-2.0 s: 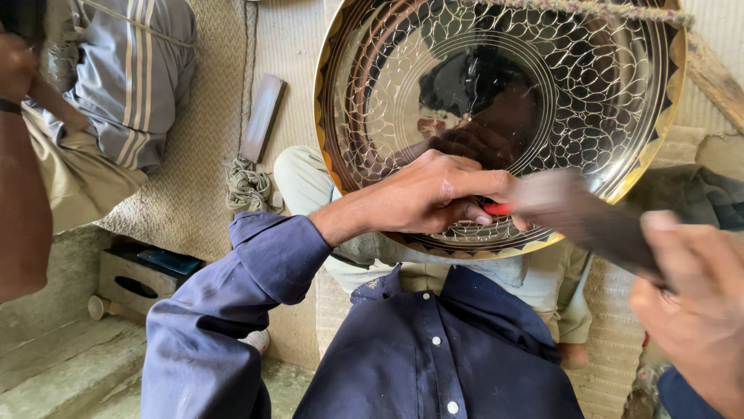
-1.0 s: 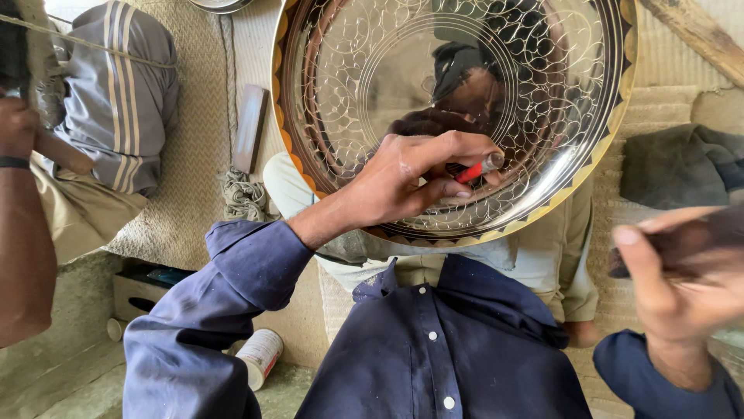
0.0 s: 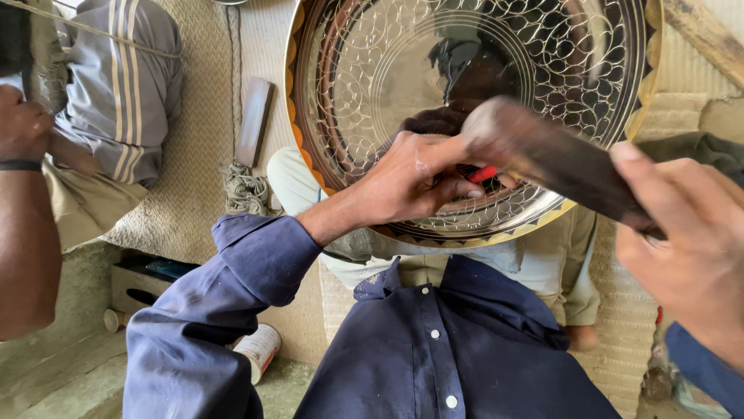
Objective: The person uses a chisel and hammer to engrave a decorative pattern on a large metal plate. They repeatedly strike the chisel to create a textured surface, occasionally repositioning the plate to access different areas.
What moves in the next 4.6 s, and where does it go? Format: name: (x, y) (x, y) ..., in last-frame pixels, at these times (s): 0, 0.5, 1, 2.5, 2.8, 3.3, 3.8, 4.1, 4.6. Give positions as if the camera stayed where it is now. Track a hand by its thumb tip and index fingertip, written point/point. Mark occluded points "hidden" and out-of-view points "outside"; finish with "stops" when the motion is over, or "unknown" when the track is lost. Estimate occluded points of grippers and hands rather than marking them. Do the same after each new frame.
red-handled metal chisel: (486, 173) (489, 172) (487, 176) (497, 162) (499, 162) (492, 159) (496, 154) stops
dark wooden mallet: (564, 165) (572, 159) (562, 165) (698, 268) (686, 162) (591, 138) (643, 122) (606, 118) (678, 123)
large engraved metal plate: (470, 79) (467, 80) (471, 77) (465, 95) stops
left hand: (479, 194)/(509, 140) (478, 196)/(508, 151) (480, 198)/(513, 147) (486, 183)/(510, 134) (487, 181)/(510, 136) (487, 180)/(513, 131) (491, 178)/(515, 123) (491, 177)/(512, 131) (490, 179)/(514, 121)
right hand: (629, 208)/(636, 179) (627, 206)/(645, 179) (631, 208)/(642, 178) (639, 249)/(733, 214) (643, 228)/(711, 182) (646, 197)/(668, 153) (640, 198)/(664, 177) (642, 171)/(657, 166) (636, 192)/(654, 155)

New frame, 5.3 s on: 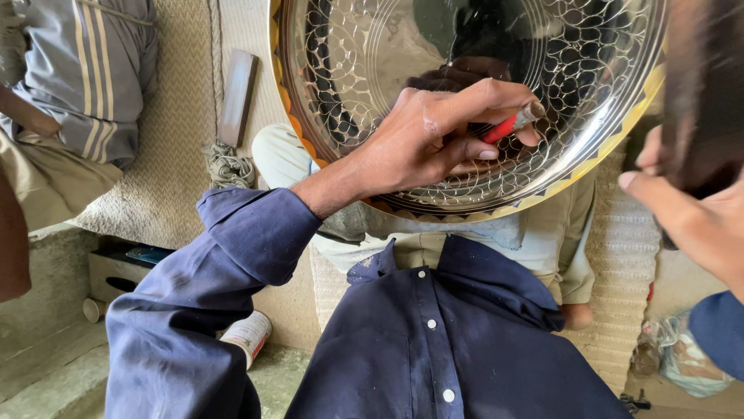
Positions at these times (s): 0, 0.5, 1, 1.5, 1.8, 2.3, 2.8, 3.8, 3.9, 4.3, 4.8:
red-handled metal chisel: (507, 127) (513, 127) (513, 128) (509, 133) (512, 132) (511, 130) (515, 131) (517, 138) (516, 138) (519, 138) (525, 139)
dark wooden mallet: (704, 93) (703, 98) (626, 85) (611, 113) (650, 97) (720, 173) (673, 89) (734, 213) (739, 229) (722, 262) (686, 107)
large engraved metal plate: (471, 58) (473, 58) (476, 57) (483, 57) (480, 56) (479, 56) (486, 54) (491, 62) stops
left hand: (496, 155)/(526, 97) (489, 154)/(534, 94) (493, 160)/(532, 100) (494, 155)/(531, 97) (493, 158)/(531, 100) (492, 154)/(530, 101) (498, 159)/(535, 102) (499, 161)/(533, 107) (499, 156)/(533, 104) (493, 153)/(536, 110) (502, 161)/(545, 106)
right hand: (644, 165)/(652, 152) (643, 169)/(659, 152) (649, 170)/(654, 169) (648, 171)/(666, 177) (657, 176)/(668, 173) (683, 178)/(704, 175) (654, 166)/(661, 150) (634, 233)/(698, 212) (647, 236)/(691, 228) (675, 225)/(713, 205) (675, 194)/(737, 121)

